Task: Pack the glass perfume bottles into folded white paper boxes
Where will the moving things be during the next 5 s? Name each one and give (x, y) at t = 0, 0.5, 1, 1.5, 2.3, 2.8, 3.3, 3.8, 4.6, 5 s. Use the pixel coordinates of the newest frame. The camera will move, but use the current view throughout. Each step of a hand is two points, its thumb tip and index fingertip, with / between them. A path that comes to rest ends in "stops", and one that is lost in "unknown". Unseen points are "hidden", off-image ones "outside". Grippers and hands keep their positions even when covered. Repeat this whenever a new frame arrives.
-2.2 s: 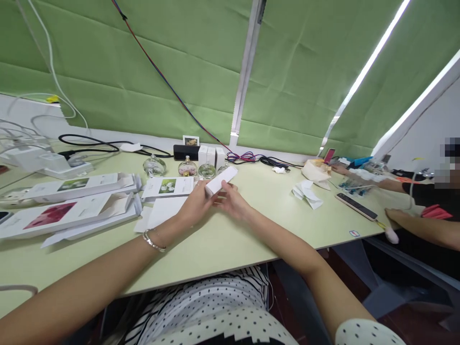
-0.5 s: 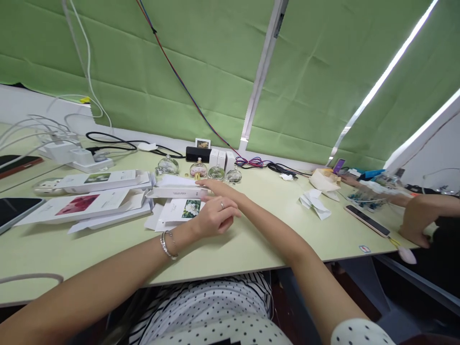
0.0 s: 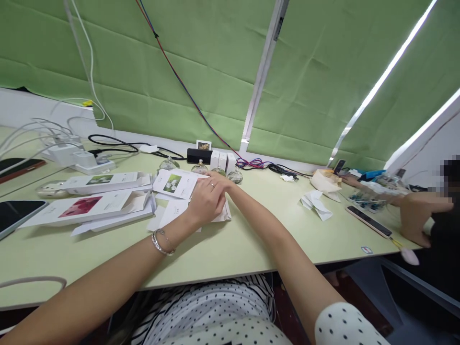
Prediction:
white carton with yellow flower picture: (231, 162) (231, 161) (231, 164) (253, 173) (239, 198) (241, 205) (243, 196) (245, 200) (258, 210) (266, 203)
left hand: (221, 193)/(229, 188) (217, 203)/(220, 194) (218, 220)/(228, 199) (226, 201)/(220, 199) (234, 206)/(239, 180) (230, 194)/(230, 194) (235, 200)/(232, 190) (237, 207)/(236, 198) (237, 222)/(244, 226) (240, 229)/(246, 235)
right hand: (203, 169)/(205, 169) (232, 161)/(237, 154) (234, 160)/(238, 159) (261, 165)/(260, 159) (229, 217)/(243, 181) (234, 221)/(240, 184) (234, 211)/(249, 183) (236, 210)/(247, 189) (262, 206)/(255, 202) (275, 198)/(269, 196)

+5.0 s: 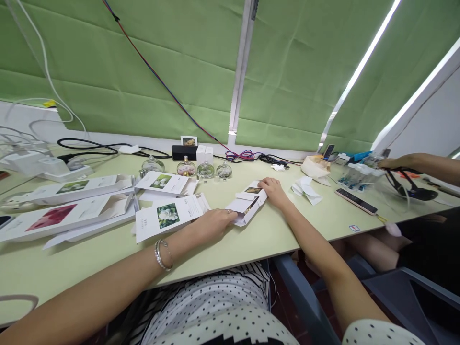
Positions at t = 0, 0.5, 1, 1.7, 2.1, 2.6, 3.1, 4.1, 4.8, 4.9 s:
white carton with yellow flower picture: (253, 195) (258, 187) stops
round clear glass perfume bottle: hidden (250, 204) (246, 207) (272, 201) (233, 214) (233, 217) (233, 216) (232, 217) (239, 207) (247, 188)
small gold bottle cap: hidden (249, 216) (247, 217) (281, 187) (234, 200) (241, 171) (236, 181) stops
left hand: (229, 223)/(235, 228) (234, 220)/(236, 200) (235, 225)/(236, 226) (240, 224)/(242, 202) (244, 226)/(235, 200) (242, 225)/(234, 206) (242, 226)/(233, 207) (241, 227)/(233, 205) (236, 228)/(229, 197) (235, 227)/(234, 205)
right hand: (264, 189)/(259, 187) (266, 194)/(255, 189) (251, 214)/(248, 218) (280, 188)/(275, 186) (233, 204)/(229, 202) (241, 171)/(240, 167) (233, 185)/(233, 181) (240, 184)/(242, 182) (243, 201)/(241, 197) (252, 182)/(251, 178)

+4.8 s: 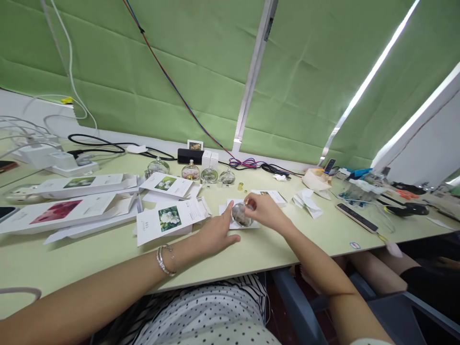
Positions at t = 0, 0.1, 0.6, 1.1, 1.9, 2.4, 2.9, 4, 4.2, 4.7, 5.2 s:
white carton with yellow flower picture: (272, 196) (272, 196) (272, 196) (272, 196) (264, 198) (255, 201) (263, 189) (225, 194) stops
white folded paper insert: (244, 220) (244, 220) (244, 220) (233, 210) (230, 199) (224, 207) stops
round clear glass perfume bottle: (242, 215) (252, 196) (248, 180) stops
white carton with red flower picture: (215, 159) (215, 159) (215, 159) (215, 159) (215, 159) (215, 159) (215, 159) (215, 159) (213, 159) (223, 159) (254, 220)
left hand: (238, 236)/(232, 203) (236, 234)/(237, 212) (236, 232)/(233, 219) (219, 211)/(213, 189) (219, 208)/(229, 202) (238, 224)/(247, 200) (234, 224)/(247, 200) (236, 242)/(242, 245) (235, 245)/(242, 248) (235, 245)/(240, 248) (236, 233)/(242, 225)
right hand: (247, 208)/(245, 204) (257, 191)/(256, 186) (252, 176)/(250, 173) (238, 217)/(236, 206) (268, 210)/(264, 186) (268, 190)/(246, 190) (264, 190)/(261, 186) (221, 163)/(220, 150) (212, 160)/(213, 144) (220, 155)/(225, 138) (254, 227)/(244, 190)

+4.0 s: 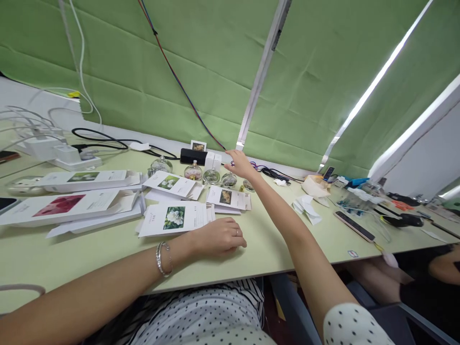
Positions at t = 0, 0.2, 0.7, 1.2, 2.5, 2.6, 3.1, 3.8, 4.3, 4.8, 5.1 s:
white carton with red flower picture: (217, 162) (218, 160) (227, 161) (259, 223) (256, 227) (254, 229) (254, 233) (284, 224) (296, 225) (296, 225) (284, 221)
white folded paper insert: hidden hidden hidden hidden hidden hidden hidden (261, 229) (259, 226) (261, 226) (271, 240)
left hand: (239, 244)/(244, 248) (238, 247)/(244, 251) (238, 247)/(243, 251) (240, 235)/(246, 227) (241, 225)/(251, 217) (240, 227)/(248, 226) (242, 238)/(239, 233) (235, 232)/(229, 239) (240, 232)/(235, 231) (240, 218)/(238, 216) (244, 225)/(239, 212)
right hand: (226, 165)/(225, 152) (216, 162)/(218, 146) (224, 158)/(230, 141) (257, 230)/(249, 193) (246, 255)/(240, 212) (245, 258)/(240, 211) (249, 264)/(238, 216) (288, 242)/(283, 213) (262, 234)/(257, 217) (264, 224)/(258, 216) (275, 241)/(278, 208)

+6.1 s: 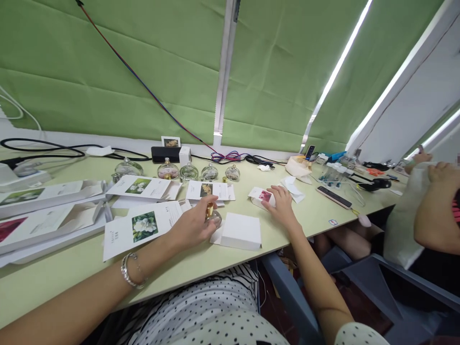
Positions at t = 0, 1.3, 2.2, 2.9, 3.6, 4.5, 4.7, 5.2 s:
round pinkish glass perfume bottle: (213, 219) (221, 221) (222, 221) (221, 222) (221, 222) (245, 170) (251, 172) (247, 176)
small gold bottle cap: (210, 210) (238, 174) (243, 181) stops
left hand: (214, 219)/(217, 199) (222, 223)/(225, 213) (222, 222)/(225, 211) (221, 222)/(224, 211) (221, 223)/(224, 211) (219, 229)/(222, 206) (218, 231)/(224, 211) (218, 233)/(229, 228)
right hand: (263, 200)/(265, 191) (235, 175)/(237, 172) (250, 212)/(250, 213) (245, 200)/(241, 200) (244, 184)/(245, 181) (248, 171)/(250, 168) (254, 172)/(255, 169) (255, 180)/(259, 172)

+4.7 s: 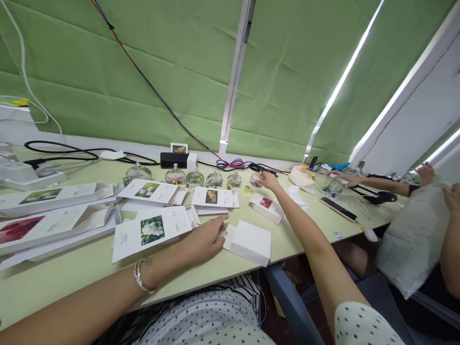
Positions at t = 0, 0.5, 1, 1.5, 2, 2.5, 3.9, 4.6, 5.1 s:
white carton with red flower picture: (267, 207) (267, 207) (273, 187) (233, 210) (247, 208) (296, 188) (245, 223) (282, 194) (246, 236)
white folded paper insert: (250, 241) (250, 241) (247, 234) (253, 238) (253, 238) (253, 238) (244, 251) (251, 245) (241, 256)
left hand: (223, 238)/(229, 218) (223, 239)/(234, 235) (222, 228)/(226, 229) (224, 227)/(224, 217) (221, 231)/(237, 229) (229, 246)/(240, 238) (234, 263)/(233, 244) (231, 237)/(242, 232) (220, 226)/(227, 217)
right hand: (258, 180)/(260, 177) (260, 187)/(264, 180) (272, 187)/(273, 180) (241, 203)/(235, 201) (247, 207)/(243, 196) (296, 205)/(297, 191) (248, 228)/(242, 226) (290, 202)/(284, 195) (260, 242)/(242, 236)

